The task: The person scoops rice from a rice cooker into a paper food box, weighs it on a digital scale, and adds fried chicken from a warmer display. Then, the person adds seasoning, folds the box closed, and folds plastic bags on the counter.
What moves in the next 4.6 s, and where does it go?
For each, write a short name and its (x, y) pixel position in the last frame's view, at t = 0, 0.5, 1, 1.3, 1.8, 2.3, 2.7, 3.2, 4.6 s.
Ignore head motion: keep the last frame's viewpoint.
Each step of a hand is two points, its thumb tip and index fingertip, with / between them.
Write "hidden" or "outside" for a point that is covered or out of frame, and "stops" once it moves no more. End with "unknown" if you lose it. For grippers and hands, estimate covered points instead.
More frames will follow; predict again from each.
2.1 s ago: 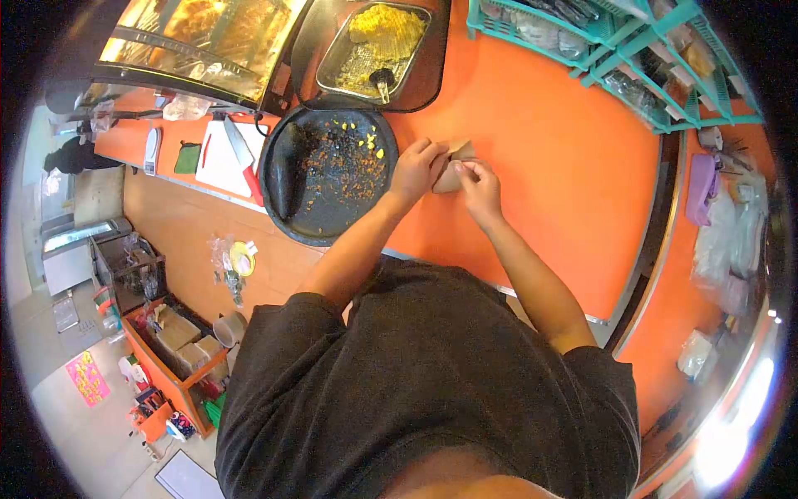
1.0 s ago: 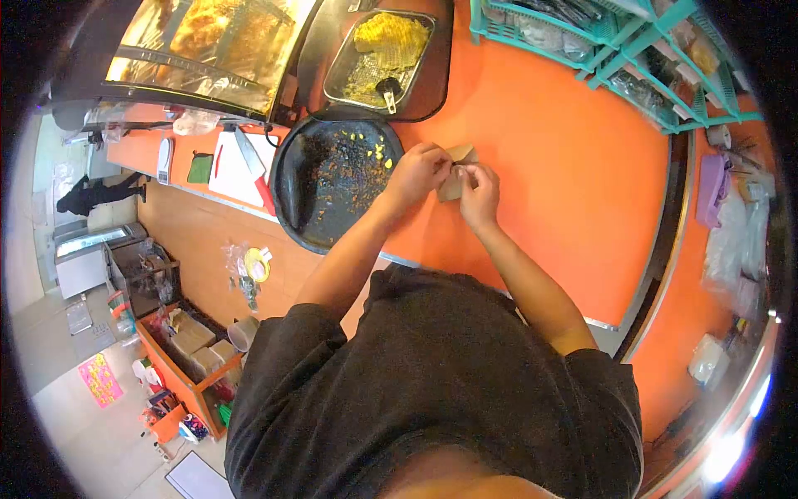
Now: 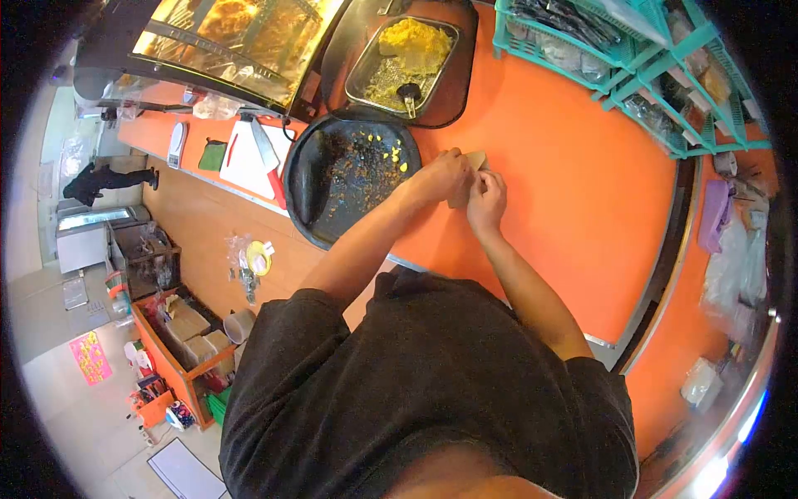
brown paper food box: (468, 178) (468, 182) (469, 184) (469, 182) (473, 180) (490, 208) (564, 196) stops
left hand: (458, 180)/(455, 176) (456, 183)/(459, 171) (462, 181)/(461, 177) (460, 178)/(459, 175) (461, 199)/(459, 151) (485, 243)/(482, 199) (533, 234)/(543, 204) (553, 257)/(553, 250) (709, 312)/(721, 283)
right hand: (472, 178)/(474, 176) (476, 173)/(481, 177) (477, 175)/(480, 179) (475, 172)/(478, 177) (474, 201)/(489, 156) (504, 229)/(531, 204) (601, 288)/(612, 279) (714, 302)/(720, 298) (748, 335)/(750, 332)

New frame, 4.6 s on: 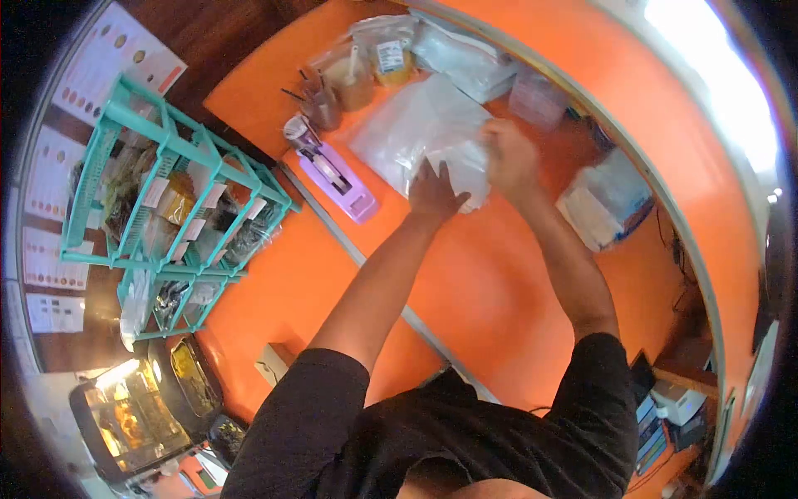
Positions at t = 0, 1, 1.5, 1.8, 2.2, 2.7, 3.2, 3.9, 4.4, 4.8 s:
stack of clear zip bags: (461, 57) (461, 57) (461, 57) (461, 57) (461, 57) (461, 57) (461, 57) (458, 55) (450, 42) hidden
left hand: (469, 197)/(440, 162) (472, 142)/(452, 117) (473, 218)/(462, 192) (454, 209)/(450, 194) (448, 200)/(445, 197) (442, 196)/(450, 180) (450, 205)/(458, 197) (452, 212)/(453, 207) (460, 47)/(462, 50) (465, 47)/(461, 47)
right hand: (489, 136)/(484, 130) (494, 93)/(492, 101) (479, 179)/(472, 174) (486, 123)/(484, 118) (482, 145)/(483, 140) (469, 175)/(464, 152) (467, 156)/(471, 151) (486, 45)/(474, 17) (479, 48)/(462, 18) unknown

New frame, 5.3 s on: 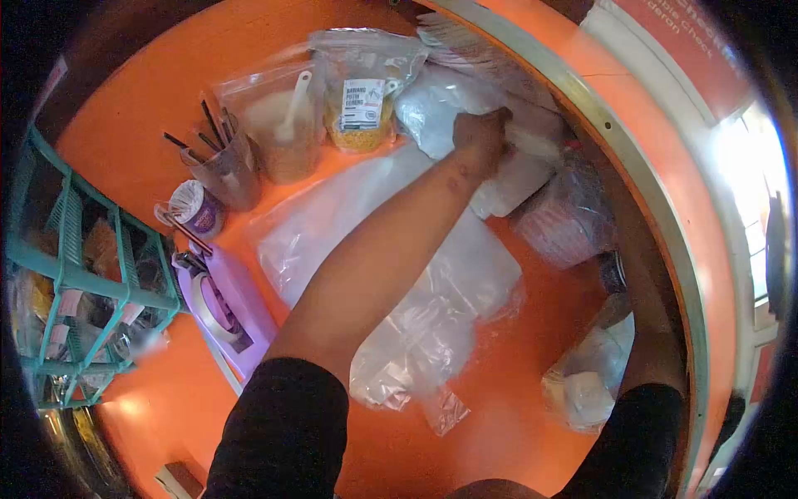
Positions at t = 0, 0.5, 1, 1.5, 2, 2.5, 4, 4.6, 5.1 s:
small pack of white plastic bags: (509, 168) (517, 173) (432, 108) (472, 136) (379, 205) (405, 346) (419, 369) (419, 369) (426, 406)
left hand: (512, 132)/(490, 113) (503, 109)/(477, 110) (451, 108)/(427, 113) (496, 106)/(458, 99) (464, 278)/(433, 238) (385, 436)/(363, 426) (464, 72)/(418, 70) (396, 409)/(386, 366) (355, 468)/(354, 467)

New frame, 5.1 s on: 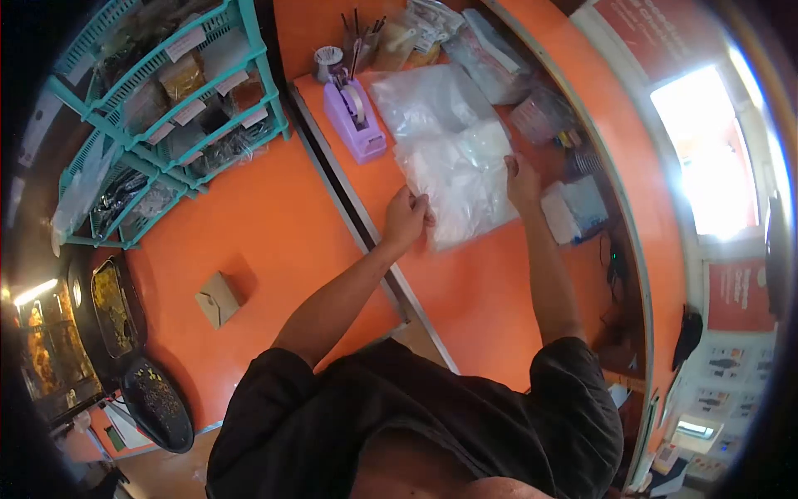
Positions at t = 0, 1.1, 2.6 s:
small pack of white plastic bags: (459, 182) (456, 254) (454, 253)
left hand: (424, 198)/(421, 203) (455, 271)/(454, 267) (456, 309)/(445, 305)
right hand: (505, 160)/(511, 159) (457, 272)/(463, 269) (505, 244)/(508, 240)

